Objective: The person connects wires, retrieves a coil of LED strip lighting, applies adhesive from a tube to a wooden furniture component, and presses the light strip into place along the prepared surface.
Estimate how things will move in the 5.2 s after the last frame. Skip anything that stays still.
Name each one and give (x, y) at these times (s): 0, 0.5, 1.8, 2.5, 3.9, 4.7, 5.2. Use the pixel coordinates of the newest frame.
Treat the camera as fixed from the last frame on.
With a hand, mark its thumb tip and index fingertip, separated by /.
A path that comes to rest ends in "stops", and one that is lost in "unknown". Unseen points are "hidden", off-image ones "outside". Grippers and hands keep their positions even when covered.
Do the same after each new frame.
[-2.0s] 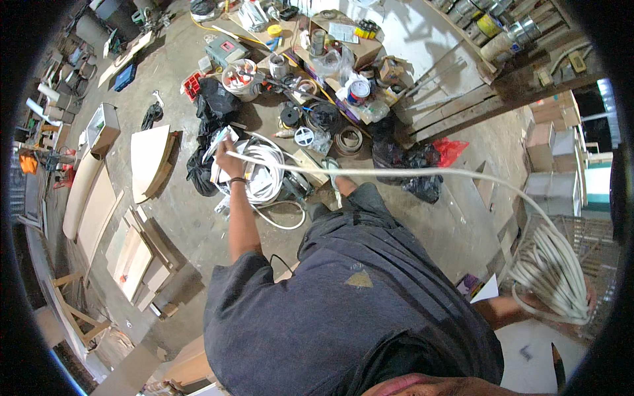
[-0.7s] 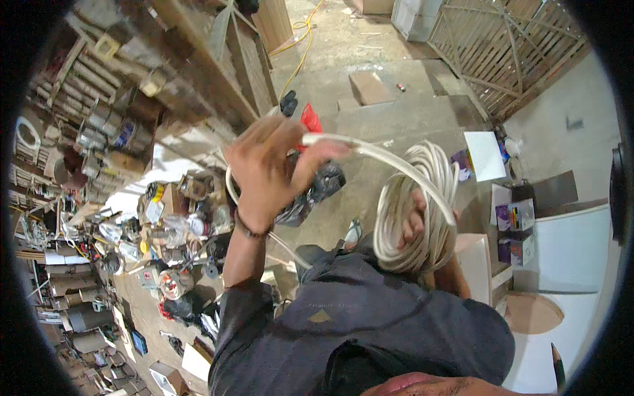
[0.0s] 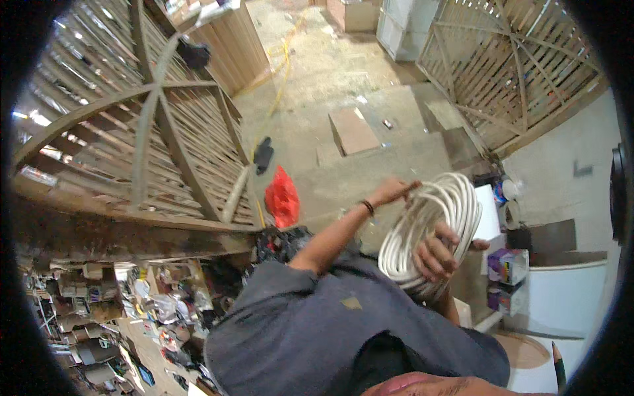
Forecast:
coil of white cable: (431, 236) (440, 129) (348, 2) outside outside outside outside
left hand: (417, 184)/(405, 198) (334, 148)/(330, 156) (299, 22)/(300, 23) outside outside outside outside
right hand: (484, 253)/(460, 244) (484, 114)/(467, 101) outside outside outside outside outside

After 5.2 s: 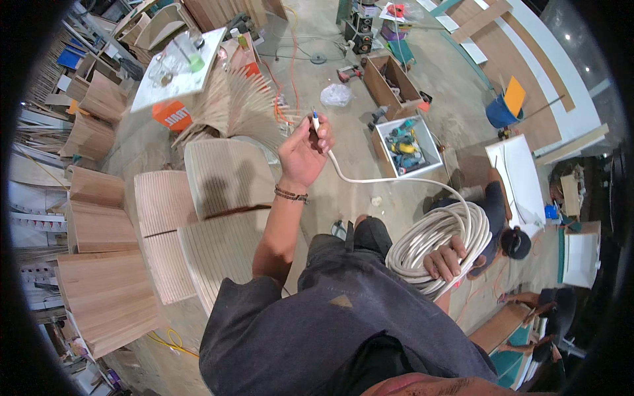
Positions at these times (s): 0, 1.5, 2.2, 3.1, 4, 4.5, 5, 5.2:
coil of white cable: (439, 249) outside outside outside outside outside outside outside
left hand: (303, 121)/(323, 120) outside outside outside outside outside outside outside
right hand: (483, 258)/(463, 253) outside outside outside outside outside outside outside

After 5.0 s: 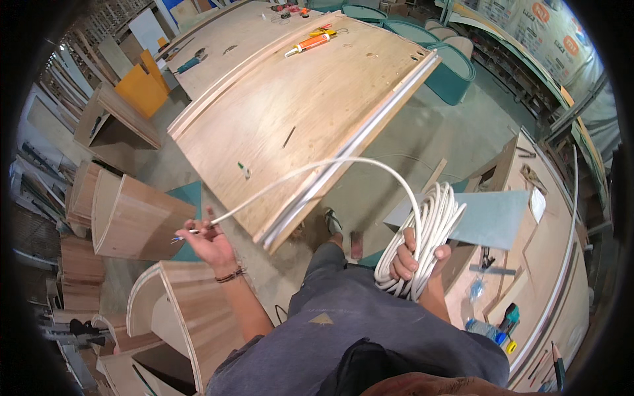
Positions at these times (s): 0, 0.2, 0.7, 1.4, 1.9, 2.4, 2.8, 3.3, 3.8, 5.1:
coil of white cable: (421, 241) (417, 156) (357, 58) (347, 70) (355, 55) (345, 75) stops
left hand: (177, 234)/(192, 223) (166, 201)/(180, 188) (192, 183)/(208, 169) (266, 72)/(280, 81) (322, 34)/(322, 35) (345, 52)/(342, 53) (397, 51)/(386, 48) (404, 56)/(394, 58) (382, 39)/(378, 46) (319, 52)/(321, 57)
right hand: (441, 251)/(414, 246) (425, 154)/(395, 157) (338, 69)/(338, 77) (345, 100)/(347, 102) (388, 79)/(388, 81) (446, 79)/(445, 81) (465, 60)/(464, 61) (438, 41)/(437, 42) (416, 34)/(415, 36) (340, 19)/(340, 20)

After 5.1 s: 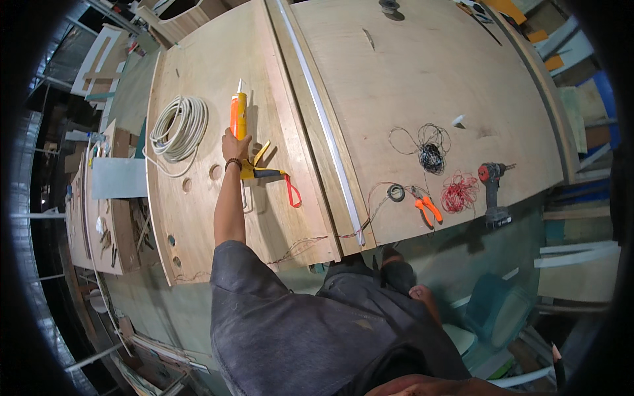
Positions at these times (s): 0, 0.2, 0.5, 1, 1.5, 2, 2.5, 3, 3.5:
yellow caulking gun with orange tube: (239, 129) (227, 129) (216, 200) (266, 329) (256, 327) (254, 309) (253, 301) (268, 300) (271, 297)
long white LED strip: (323, 119) (323, 119) (323, 119) (323, 119) (323, 119) (323, 119) (325, 115) (325, 115) (316, 103)
left hand: (248, 136)/(232, 131) (237, 140)/(222, 132) (229, 212)/(210, 202) (283, 326)/(259, 327) (275, 326)/(252, 325) (274, 312)/(252, 304) (275, 306)/(254, 295) (289, 306)/(269, 295) (291, 302)/(273, 293)
right hand: (409, 291)/(411, 291) (417, 276)/(419, 276) (407, 227)/(413, 226) (365, 225)/(358, 221) (362, 232)/(366, 234) (367, 235)/(362, 240) (357, 229)/(356, 237) (357, 231)/(358, 237) (351, 219)/(349, 217)

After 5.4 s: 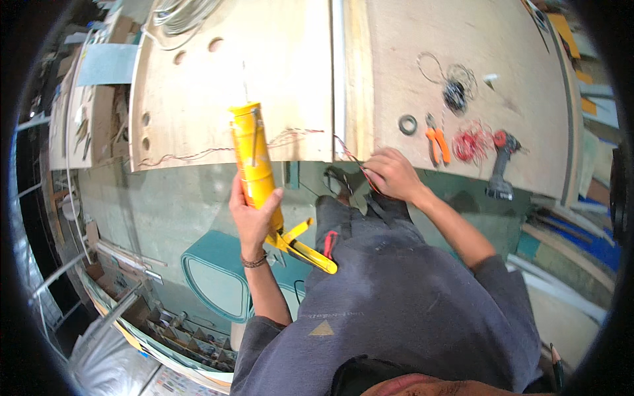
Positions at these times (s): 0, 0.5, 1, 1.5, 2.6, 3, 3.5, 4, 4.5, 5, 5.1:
yellow caulking gun with orange tube: (257, 173) (255, 254) (342, 267) (299, 287) (397, 4) outside hidden outside outside outside outside
thin red and black twisted wires: (289, 135) (271, 145) stops
left hand: (277, 192)/(253, 170) (282, 277)/(248, 259) (349, 266)/(347, 267) (316, 284)/(305, 287) (441, 10)/(425, 8) outside (292, 16)/(279, 10) (291, 20)/(278, 12) stops
right hand: (371, 171)/(368, 163) (309, 153)/(300, 145) (332, 255)/(324, 252) (363, 282)/(339, 280) (429, 97)/(429, 78) (460, 25)/(460, 9) outside outside outside outside outside

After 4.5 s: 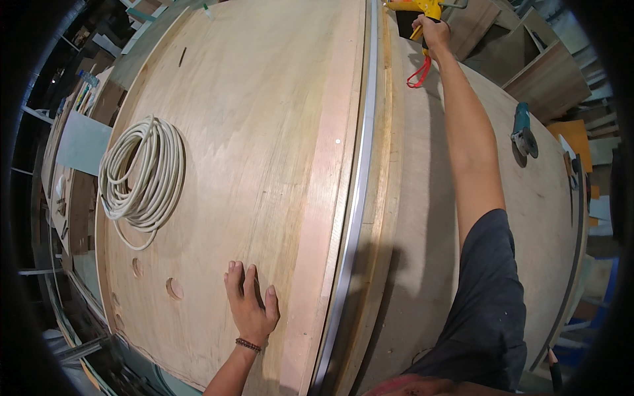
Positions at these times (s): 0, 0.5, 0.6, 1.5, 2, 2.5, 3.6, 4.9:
yellow caulking gun with orange tube: (414, 5) (399, 1) outside (415, 8) (424, 26) (436, 40) (465, 139) (441, 328)
left hand: (267, 290)/(251, 269) (268, 291)/(251, 269) (268, 291)/(251, 269) (270, 288)/(253, 267) (270, 284)/(254, 265) (272, 282)/(254, 265) (273, 277)/(255, 259) (276, 273)/(258, 253)
right hand: (417, 21)/(414, 25) (416, 1)/(413, 7) outside/(415, 3) outside (444, 19)/(447, 18) (455, 51)/(453, 49) (486, 164)/(478, 157) (443, 355)/(439, 352)

